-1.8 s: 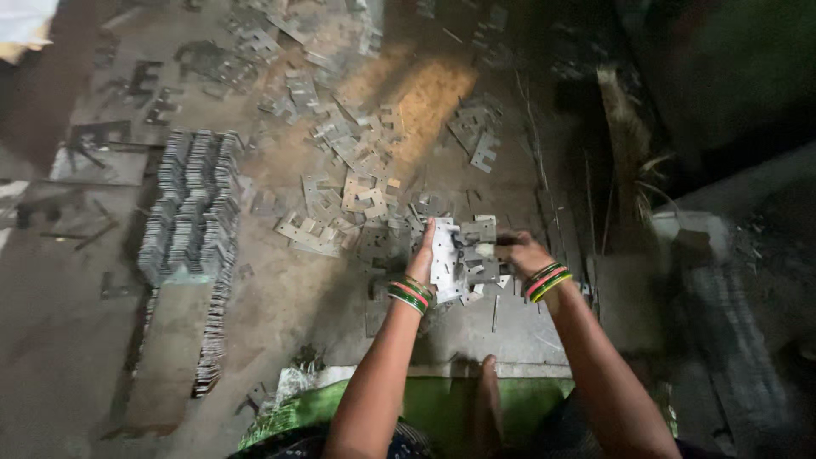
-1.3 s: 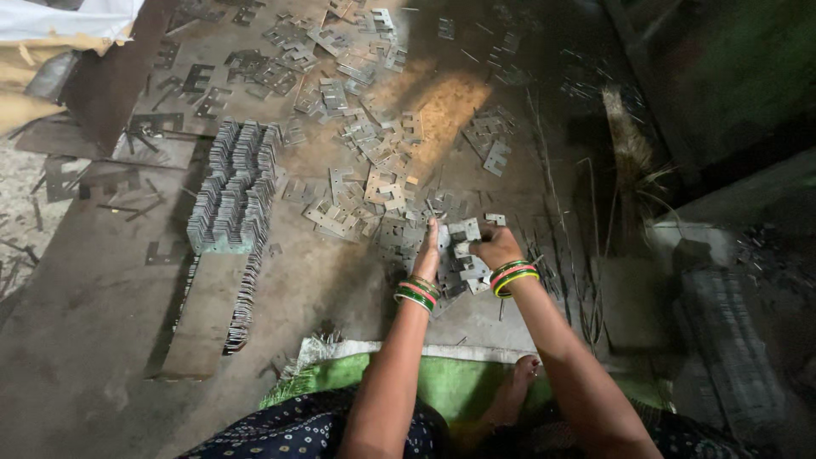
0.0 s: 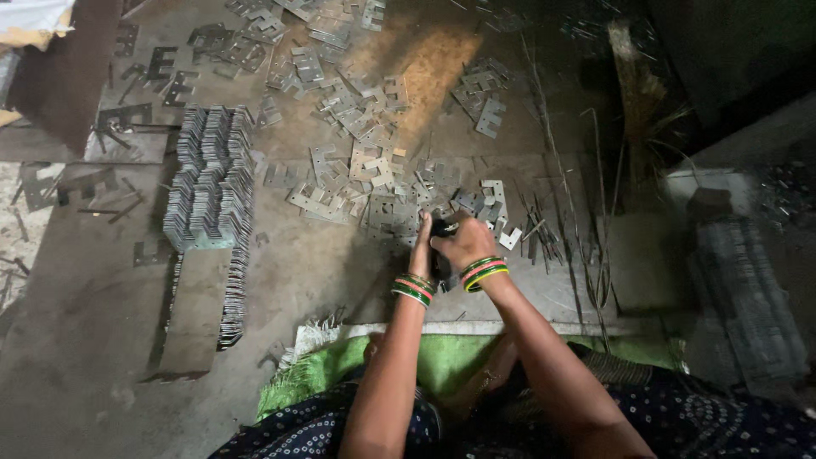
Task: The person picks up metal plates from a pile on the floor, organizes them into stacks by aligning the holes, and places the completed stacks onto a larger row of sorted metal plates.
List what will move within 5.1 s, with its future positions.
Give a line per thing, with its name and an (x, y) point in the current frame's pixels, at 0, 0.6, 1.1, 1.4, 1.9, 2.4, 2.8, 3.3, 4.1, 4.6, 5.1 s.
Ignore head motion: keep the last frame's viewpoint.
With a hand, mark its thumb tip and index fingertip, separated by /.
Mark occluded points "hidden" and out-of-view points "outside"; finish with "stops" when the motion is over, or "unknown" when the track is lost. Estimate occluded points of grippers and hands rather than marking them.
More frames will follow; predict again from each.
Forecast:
stack of E-shaped metal plates: (440, 250) (414, 247) (411, 251) (396, 253) (410, 247) (417, 249) (418, 250) (421, 256) (426, 253) (424, 250) (429, 254)
left hand: (423, 217)/(443, 216) (381, 211)/(414, 217) (389, 215)/(411, 229) (392, 224)/(405, 227) (382, 213)/(413, 222) (396, 214)/(416, 218) (402, 216)/(420, 226) (410, 219)/(426, 224) (416, 220)/(429, 227) (417, 223)/(428, 229) (415, 227)/(429, 226)
right hand: (439, 243)/(450, 229) (483, 227)/(483, 222) (468, 230)/(463, 209) (443, 248)/(451, 231) (454, 252)/(459, 223) (478, 235)/(469, 217) (486, 236)/(481, 227) (503, 245)/(504, 219) (522, 214)/(525, 211) (502, 197)/(514, 196) (487, 218)/(471, 200)

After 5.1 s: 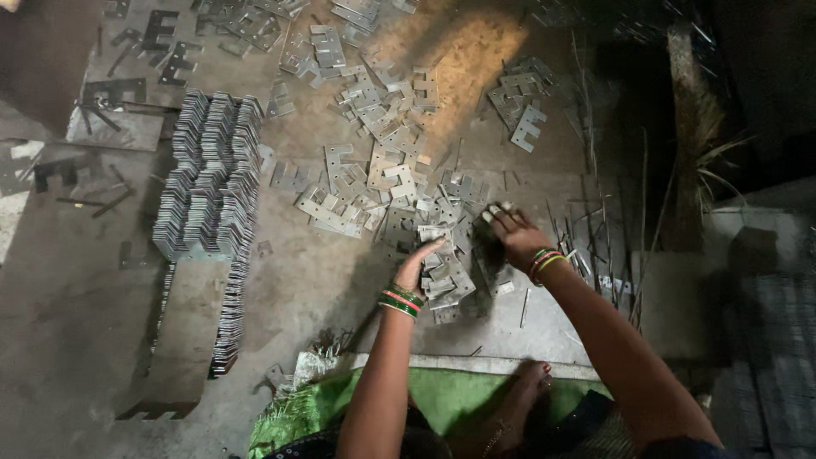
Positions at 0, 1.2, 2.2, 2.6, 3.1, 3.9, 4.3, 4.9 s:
stack of E-shaped metal plates: (442, 272) (429, 268) (425, 261) (408, 261) (369, 258) (351, 275) (352, 272) (353, 280)
left hand: (430, 241)/(445, 240) (424, 239)/(434, 237) (408, 233)/(425, 231) (400, 235)/(414, 233) (346, 229)/(364, 229) (324, 243)/(345, 242) (323, 249)/(339, 237) (319, 255)/(340, 240)
right hand: (508, 238)/(493, 216) (484, 247)/(499, 236) (483, 248)/(480, 233) (463, 324)/(454, 289) (462, 295)/(458, 280) (433, 276)/(418, 251) (438, 283)/(420, 256) (427, 258)/(430, 243)

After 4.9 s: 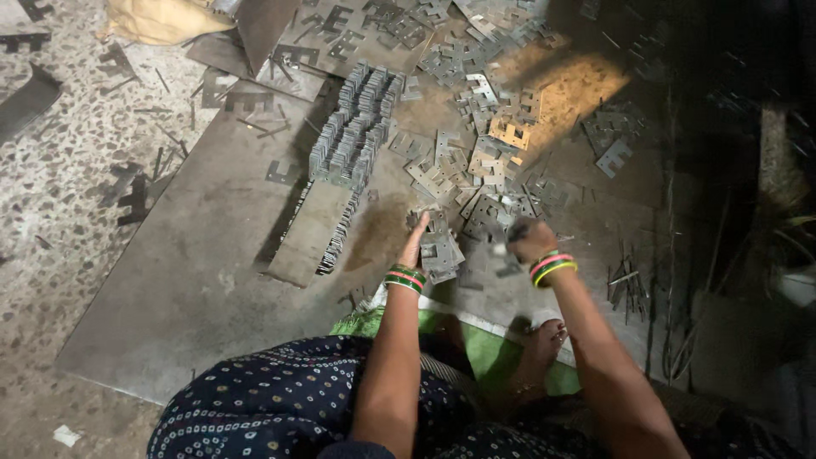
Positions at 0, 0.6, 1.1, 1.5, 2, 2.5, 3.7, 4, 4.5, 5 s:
stack of E-shaped metal plates: (437, 247) (436, 252) (431, 247) (432, 239) (421, 259) (417, 251) (338, 228) (295, 234) (292, 246) (291, 235)
left hand: (420, 218)/(433, 215) (424, 223)/(436, 228) (417, 222)/(429, 225) (441, 246)/(432, 232) (438, 259)/(427, 234) (384, 208)/(398, 204) (323, 301)/(311, 279) (325, 310)/(300, 288) (321, 310)/(292, 301) (321, 310)/(298, 283)
right hand: (506, 243)/(510, 233) (467, 277)/(478, 264) (458, 231)/(442, 220) (453, 249)/(469, 211) (444, 267)/(446, 229) (421, 264)/(450, 209) (348, 242)/(357, 210) (301, 252)/(299, 204) (303, 268)/(289, 226) (297, 244)/(287, 197)

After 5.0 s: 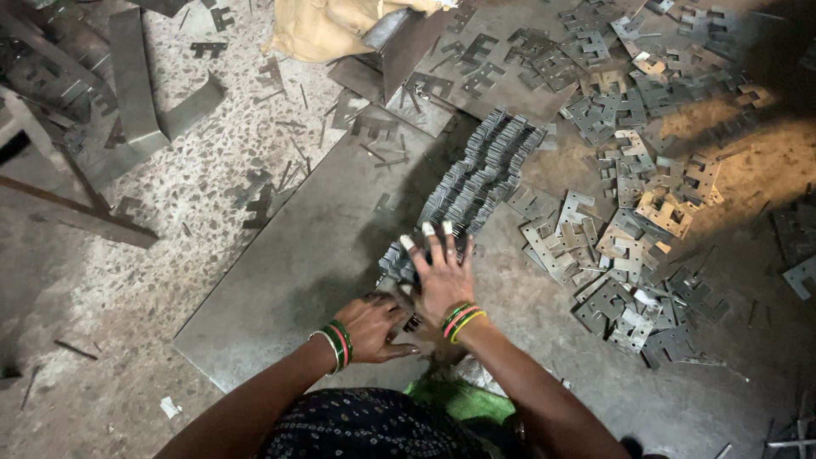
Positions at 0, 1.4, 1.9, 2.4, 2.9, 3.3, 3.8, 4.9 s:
stack of E-shaped metal plates: (403, 263) (429, 236) (429, 239) (429, 239) hidden hidden hidden hidden
left hand: (414, 353)/(399, 317) (455, 169)/(435, 160) (437, 132)/(423, 149) (448, 108)/(437, 121) (480, 99)/(462, 105) (566, 167)/(547, 134) (558, 274)/(554, 235) (512, 249)/(523, 254)
right hand: (406, 281)/(408, 234) (446, 226)/(489, 185) (473, 199)/(512, 193) (488, 172)/(536, 165) (518, 191)/(559, 164) (651, 280)/(661, 267) (658, 309)/(655, 280) (647, 314)/(630, 299)

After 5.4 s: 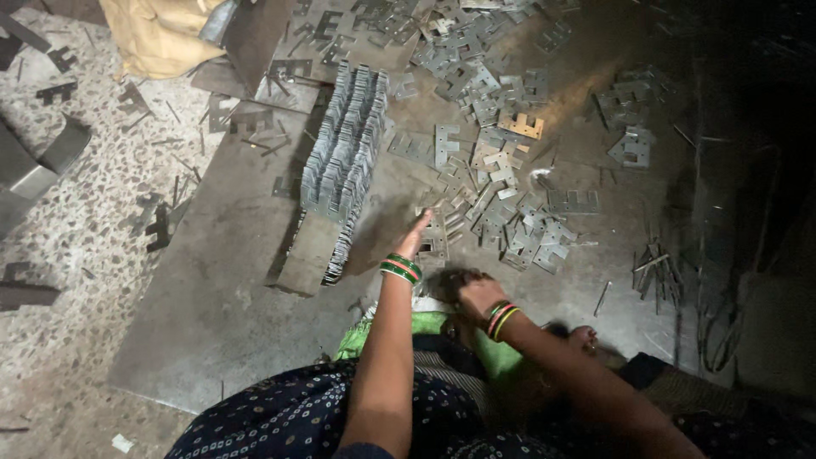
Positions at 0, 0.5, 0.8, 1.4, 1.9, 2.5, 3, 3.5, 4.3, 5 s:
stack of E-shaped metal plates: (431, 236) (434, 252) (458, 253) (488, 256) (516, 261) (504, 262) (509, 266) (485, 254) (488, 256) (481, 253)
left hand: (425, 213)/(420, 221) (421, 219)/(425, 225) (454, 230)/(466, 240) (482, 221)/(495, 236) (494, 219)/(513, 237) (505, 240)/(500, 244) (509, 236)/(519, 250) (480, 228)/(488, 235) (466, 223)/(485, 234) (466, 223)/(486, 238)
right hand: (461, 299)/(461, 290) (509, 256)/(493, 232) (529, 263)/(512, 237) (543, 256)/(537, 234) (645, 306)/(632, 286) (666, 347)/(662, 333) (587, 259)/(572, 240) (575, 255)/(571, 239) (550, 247)/(549, 228) (560, 239)/(562, 218)

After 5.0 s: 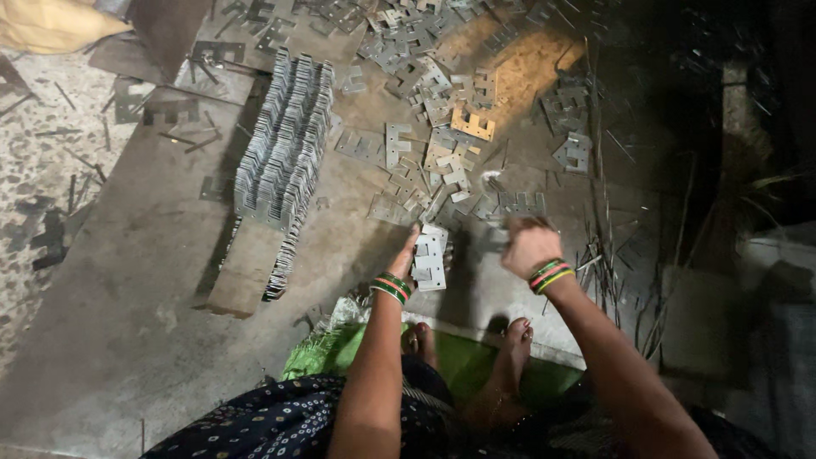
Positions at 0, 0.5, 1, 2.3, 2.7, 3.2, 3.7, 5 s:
stack of E-shaped metal plates: (430, 258) (426, 254) (436, 258) (437, 257) (429, 255) (431, 237) (427, 233) (400, 232)
left hand: (415, 227)/(434, 241) (405, 224)/(424, 229) (411, 225)/(435, 235) (431, 229)/(438, 225) (409, 215)/(420, 213) (419, 230)/(429, 229) (411, 224)/(421, 220) (381, 210)/(391, 208)
right hand: (508, 246)/(510, 225) (473, 258)/(469, 235) (518, 224)/(512, 200) (500, 230)/(511, 208) (477, 223)/(468, 207) (478, 200)/(486, 182) (466, 238)/(484, 211) (467, 222)/(468, 208)

